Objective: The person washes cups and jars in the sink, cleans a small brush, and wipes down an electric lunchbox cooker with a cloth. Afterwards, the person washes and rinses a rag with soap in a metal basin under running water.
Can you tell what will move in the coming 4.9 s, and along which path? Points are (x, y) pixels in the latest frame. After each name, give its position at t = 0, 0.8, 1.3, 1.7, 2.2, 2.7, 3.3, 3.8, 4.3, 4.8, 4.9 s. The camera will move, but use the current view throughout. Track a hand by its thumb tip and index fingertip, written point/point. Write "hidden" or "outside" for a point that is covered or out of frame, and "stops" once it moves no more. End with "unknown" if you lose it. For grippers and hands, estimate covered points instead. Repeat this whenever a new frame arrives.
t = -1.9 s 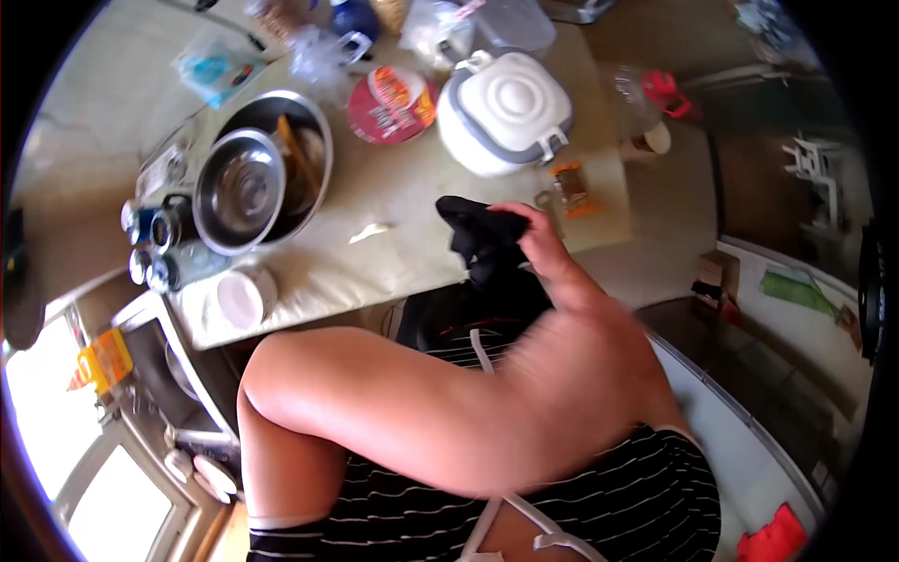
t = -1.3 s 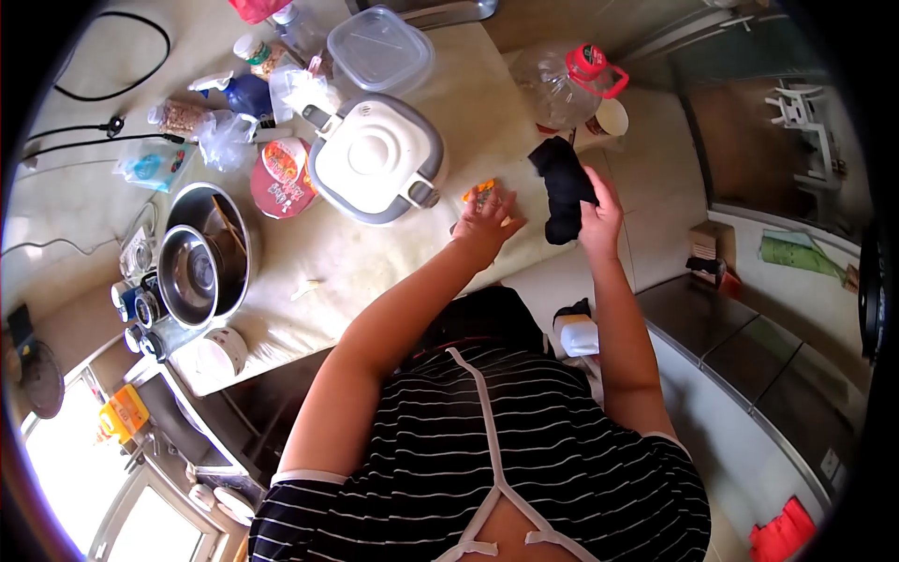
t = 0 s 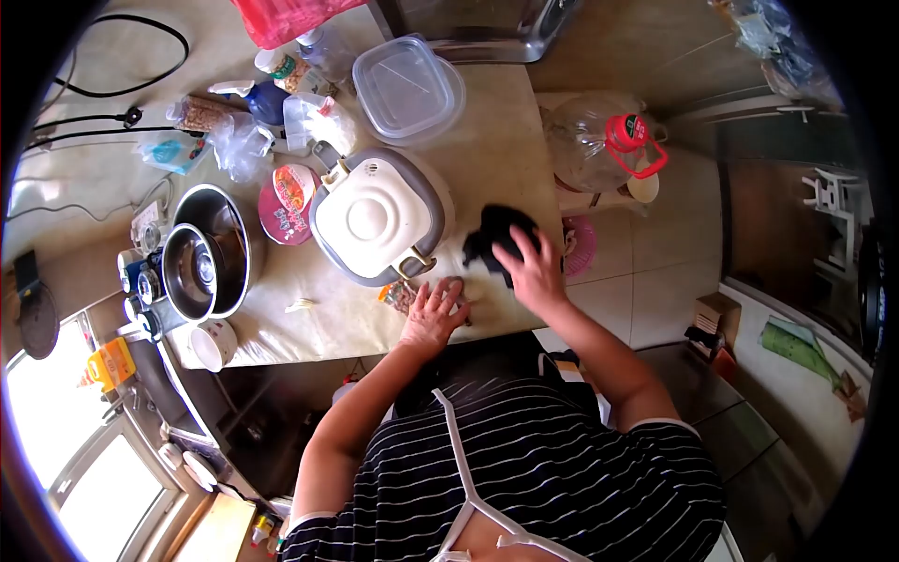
black cloth: (499, 239) (494, 277) (393, 316) (473, 291) (508, 284) (438, 291) (495, 287) (537, 296) (338, 265) (339, 256) (336, 232)
white and grey electric lunchbox cooker: (378, 218) (378, 218) (378, 218) (378, 218) (378, 218) (378, 218) (384, 216) (381, 261) (382, 269) (375, 266) (374, 261)
orange snack packet: (400, 295) (362, 297) (312, 301) (306, 302) (306, 302) (301, 300) (289, 310) stops
metal bottle opener: hidden (394, 305) (339, 281) (330, 280) (330, 280) (328, 280) hidden hidden (313, 287) stops
left hand: (451, 323)/(468, 303) (395, 314)/(392, 292) (345, 316)/(340, 295) (333, 314)/(331, 293) (333, 315)/(331, 293) (330, 316)/(329, 293) (355, 234)/(316, 192) (360, 327)/(306, 289) (387, 324)/(323, 259) (390, 322)/(312, 258) (390, 325)/(310, 257)
right hand: (517, 257)/(496, 239) (515, 295)/(493, 280) (411, 337)/(396, 328) (467, 322)/(458, 305) (500, 313)/(495, 296) (444, 311)/(447, 293) (499, 295)/(508, 275) (580, 288)/(533, 248) (368, 288)/(329, 268) (365, 269)/(329, 248) (357, 246)/(327, 220)

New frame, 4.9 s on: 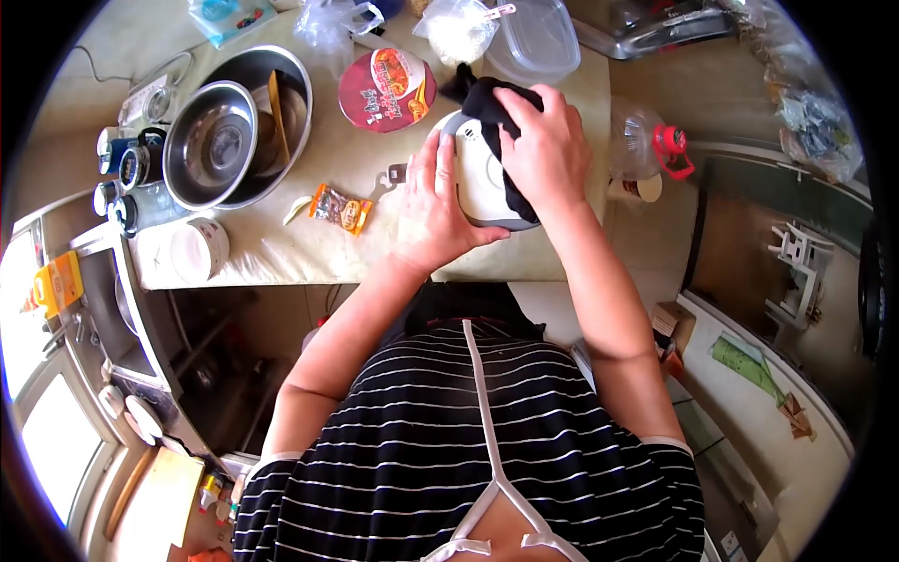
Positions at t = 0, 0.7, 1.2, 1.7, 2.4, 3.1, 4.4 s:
black cloth: (499, 119) (482, 183) (523, 176) (495, 184) (516, 162) (475, 170) (528, 198)
left hand: (500, 234)/(445, 136) (492, 222)/(464, 149) (497, 230)/(447, 136) (499, 223)/(452, 143) (461, 218)/(444, 153) (450, 215)/(441, 169) (482, 229)/(446, 134)
right hand: (509, 141)/(503, 103) (503, 208)/(490, 174) (527, 195)/(531, 159) (507, 218)/(495, 182) (506, 214)/(520, 186) (464, 210)/(464, 187) (535, 236)/(533, 219)

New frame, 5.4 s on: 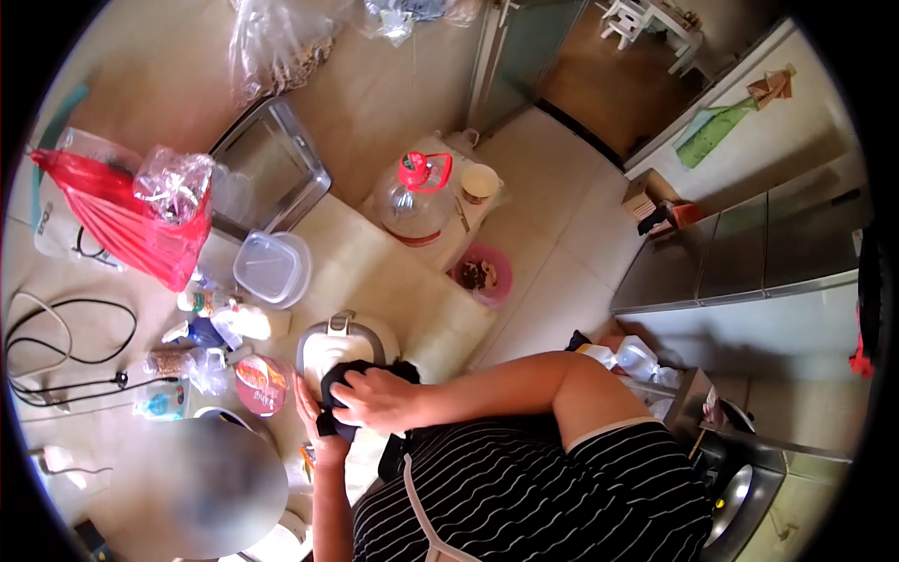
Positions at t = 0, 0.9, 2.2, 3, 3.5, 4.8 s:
black cloth: (348, 389) (407, 321) (319, 333) (359, 341) (405, 341) (380, 279)
white and grey electric lunchbox cooker: (346, 360) (346, 368) (347, 363) (343, 360) (342, 358) (342, 379)
left hand: (352, 402)/(301, 377) (367, 422)/(312, 390) (381, 393)/(328, 354) (380, 387)/(326, 351) (380, 381)/(323, 350) (382, 396)/(314, 356)
right hand: (358, 415)/(347, 409) (411, 331)/(401, 290) (318, 330)/(311, 319) (363, 343)/(353, 330) (403, 340)/(398, 325) (353, 270)/(361, 251)

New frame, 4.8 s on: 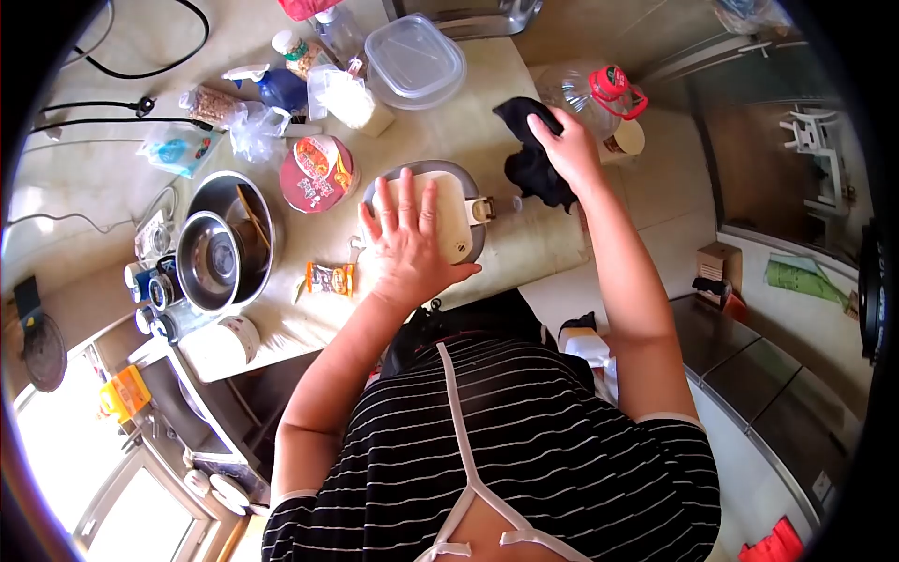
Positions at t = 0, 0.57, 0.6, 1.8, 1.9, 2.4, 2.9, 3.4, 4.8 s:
black cloth: (534, 152) (489, 161) (488, 144) (411, 266) (417, 266) (454, 263) (527, 225) (529, 237) (529, 237)
white and grey electric lunchbox cooker: (424, 221) hidden hidden (436, 171) stops
right hand: (525, 125)/(538, 112) (520, 183)/(500, 164) (518, 163)/(498, 142) (405, 300)/(396, 296) (422, 296)/(410, 292) (436, 291)/(429, 289) (528, 261)/(519, 248) (404, 454)/(386, 445) (490, 164)/(498, 157)

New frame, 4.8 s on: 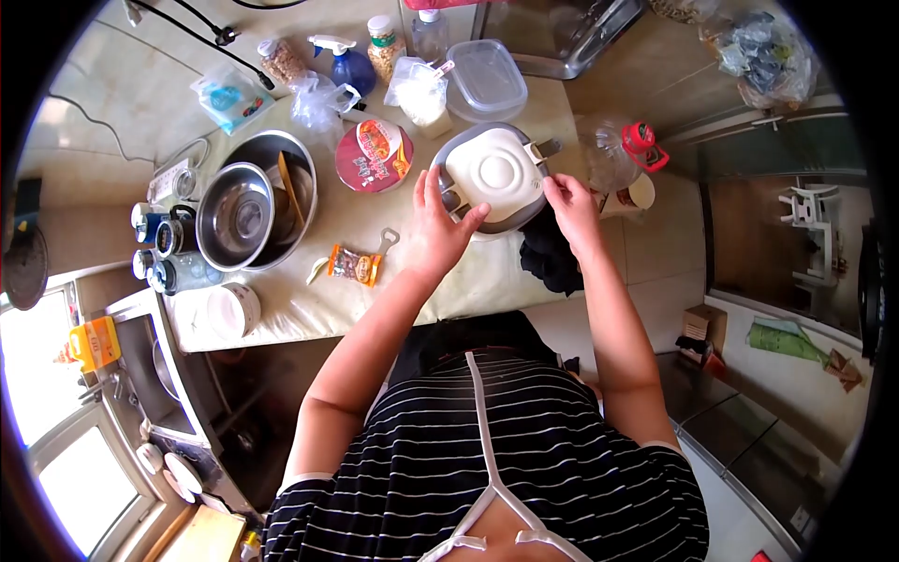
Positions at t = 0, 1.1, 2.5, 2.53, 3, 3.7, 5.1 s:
white and grey electric lunchbox cooker: (492, 177) (495, 193) (497, 204) (496, 202) (489, 204) stops
left hand: (484, 210)/(433, 164) (446, 205)/(431, 184) (455, 232)/(429, 202) (452, 237)/(426, 209) (403, 306)/(391, 292) (391, 332)/(384, 316) (372, 402)/(362, 394)
right hand: (546, 181)/(550, 178) (534, 197)/(544, 172) (510, 182)/(521, 164) (510, 182)/(522, 163) (487, 221)/(490, 201) (471, 243)/(477, 228) (460, 264)/(459, 246)

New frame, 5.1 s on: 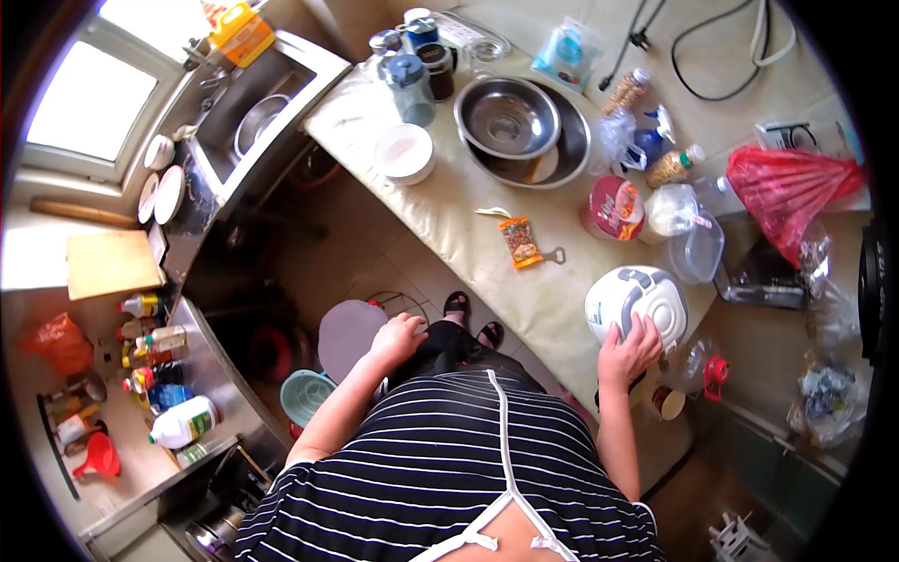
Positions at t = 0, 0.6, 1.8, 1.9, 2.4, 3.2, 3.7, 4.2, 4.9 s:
off-white rag: (183, 133) (183, 133) (165, 115) (163, 110) (198, 86) (210, 81) (211, 76) (213, 77) (208, 72)
left hand: (426, 335)/(423, 321) (284, 195)/(282, 187) (162, 121)/(170, 121) (158, 123)/(163, 117) (193, 95)/(201, 97) (235, 89)/(229, 84) (212, 84)/(206, 80) (218, 89)/(211, 81) (219, 90)/(211, 80)
right hand: (615, 325)/(632, 316) (479, 246)/(480, 239) (265, 92)/(263, 87) (260, 93)/(258, 87) (224, 90)/(222, 86) (220, 72)/(225, 79) (224, 67)/(223, 73) (230, 66)/(221, 72) (222, 65)/(215, 68)

